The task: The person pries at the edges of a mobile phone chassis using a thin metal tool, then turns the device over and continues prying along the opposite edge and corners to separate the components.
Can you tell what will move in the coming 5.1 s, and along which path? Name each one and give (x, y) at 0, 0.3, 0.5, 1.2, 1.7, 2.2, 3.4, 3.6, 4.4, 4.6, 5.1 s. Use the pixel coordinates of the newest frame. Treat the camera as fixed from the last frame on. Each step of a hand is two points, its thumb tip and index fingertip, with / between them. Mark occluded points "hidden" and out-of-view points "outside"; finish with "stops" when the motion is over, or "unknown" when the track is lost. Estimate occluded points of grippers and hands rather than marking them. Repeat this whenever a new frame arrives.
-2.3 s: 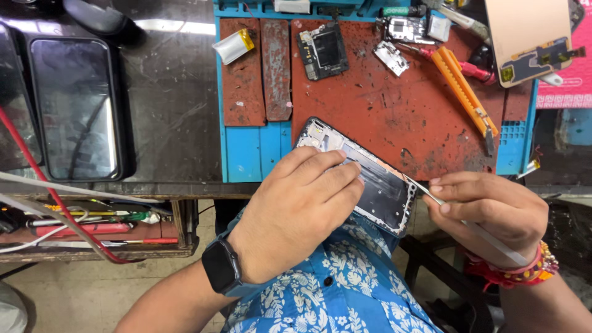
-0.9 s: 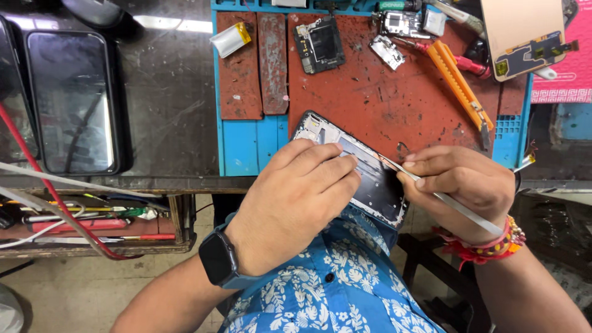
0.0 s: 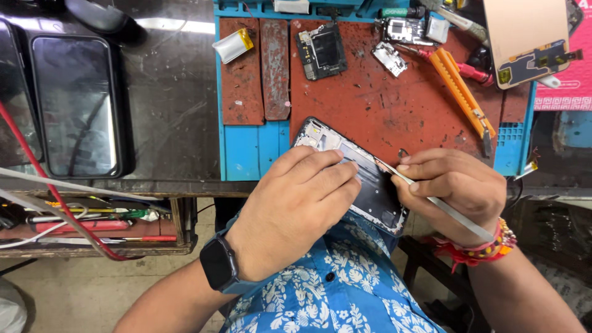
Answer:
thin metal tweezers: (435, 201) (433, 201) (441, 208) (488, 205) (429, 182) (499, 207) (460, 206) (458, 219) (438, 197) (415, 182) (414, 178)
right hand: (397, 188)/(421, 191) (397, 189)/(420, 190) (401, 189)/(425, 193) (421, 173)/(430, 165) (399, 165)/(408, 165) (459, 192)/(474, 196) (419, 190)/(437, 197) (417, 198)/(439, 208) (395, 178)/(413, 185) (377, 169)/(394, 171) (375, 164)/(394, 167)

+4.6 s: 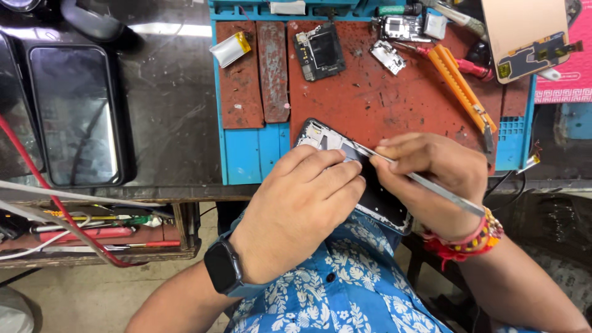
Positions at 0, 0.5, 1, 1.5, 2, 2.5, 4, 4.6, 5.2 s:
thin metal tweezers: (418, 179) (416, 174) (476, 214) (460, 207) (454, 207) (458, 211) (533, 203) (497, 207) (487, 207)
right hand: (379, 167)/(396, 168) (377, 161)/(396, 164) (427, 193)/(444, 197) (413, 186)/(430, 193) (409, 184)/(426, 189) (409, 186)/(428, 191) (479, 178)/(494, 191) (439, 188)/(457, 189) (433, 188)/(453, 196)

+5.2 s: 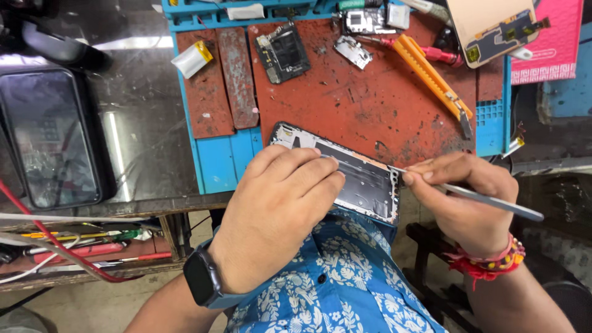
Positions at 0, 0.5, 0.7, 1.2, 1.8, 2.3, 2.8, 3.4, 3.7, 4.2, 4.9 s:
thin metal tweezers: (465, 192) (470, 198) (450, 195) (463, 199) (458, 198) (442, 183) (452, 173) (421, 158) (512, 138) (492, 156) (510, 169)
right hand: (412, 177)/(432, 184) (418, 177)/(434, 187) (401, 177)/(418, 180) (412, 177)/(426, 181) (404, 176)/(418, 180) (394, 170)/(407, 170) (406, 180)/(414, 164) (397, 166)/(405, 151) (537, 111)/(490, 145) (448, 165)/(460, 154) (477, 170)/(483, 168)

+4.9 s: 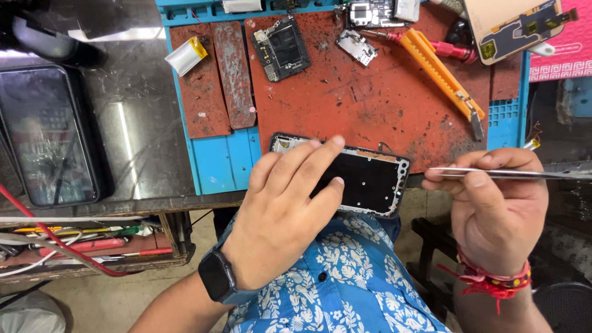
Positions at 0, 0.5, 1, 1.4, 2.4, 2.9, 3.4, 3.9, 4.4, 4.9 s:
open phone chassis: (336, 175) (325, 181) stops
thin metal tweezers: (513, 173) (494, 208) (480, 215) (474, 221) (464, 155) (418, 153) (457, 170) (501, 190) (460, 226) (441, 221)
left hand: (326, 204)/(336, 184) (327, 214)/(350, 158) (324, 200)/(346, 154) (324, 196)/(345, 154) stops
right hand: (480, 173)/(485, 171) (433, 179)/(458, 178) (422, 173)/(441, 179) (422, 172)/(441, 178) (433, 154)/(443, 161) (398, 156)/(424, 170) (467, 129)/(444, 151) (454, 173)/(476, 175) (414, 172)/(429, 187) (408, 169)/(419, 183)

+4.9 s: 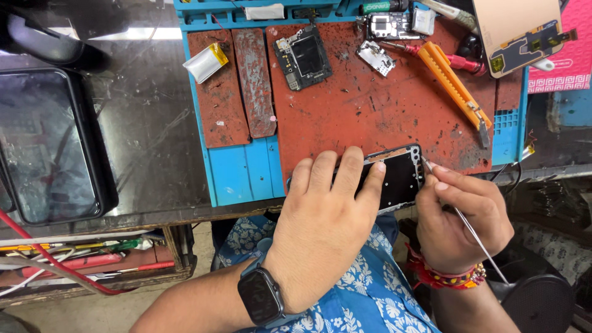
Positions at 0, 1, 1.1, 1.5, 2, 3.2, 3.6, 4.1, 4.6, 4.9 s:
thin metal tweezers: (465, 222) (478, 222) (478, 219) (486, 223) (479, 220) (479, 223) (477, 213) (471, 205) (481, 200) (520, 208)
right hand: (429, 173)/(443, 186) (432, 174)/(452, 189) (433, 174)/(453, 185) (439, 175)/(461, 189) (435, 172)/(453, 186) (432, 167)/(446, 183) (433, 160)/(444, 177) (427, 155)/(440, 170) (434, 154)/(447, 168) (484, 158)/(480, 156)

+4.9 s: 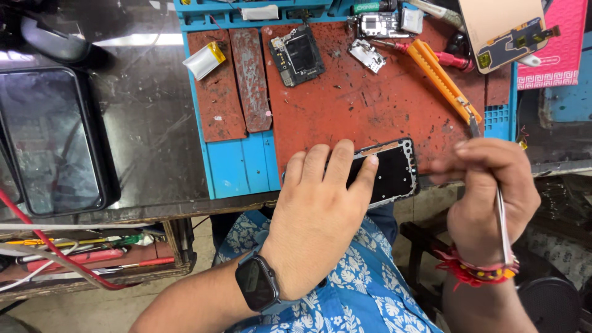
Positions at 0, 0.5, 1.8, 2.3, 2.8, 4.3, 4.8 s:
open phone chassis: (352, 178) (351, 179) (334, 190) (313, 195) (361, 182) (342, 136) (341, 137)
thin metal tweezers: (499, 199) (442, 185) hidden hidden hidden (459, 185) (480, 173)
left hand: (352, 195)/(369, 154) (353, 194)/(371, 155) (334, 205)/(344, 188) (313, 201)/(322, 182) (372, 216)/(367, 158) (348, 147)/(354, 102) (346, 144)/(353, 103)
right hand: (465, 154)/(461, 151) (415, 154)/(426, 160) (196, 226)/(201, 217) (229, 200)/(236, 188) (344, 159)/(363, 148) (418, 150)/(433, 152) (424, 154)/(436, 159)

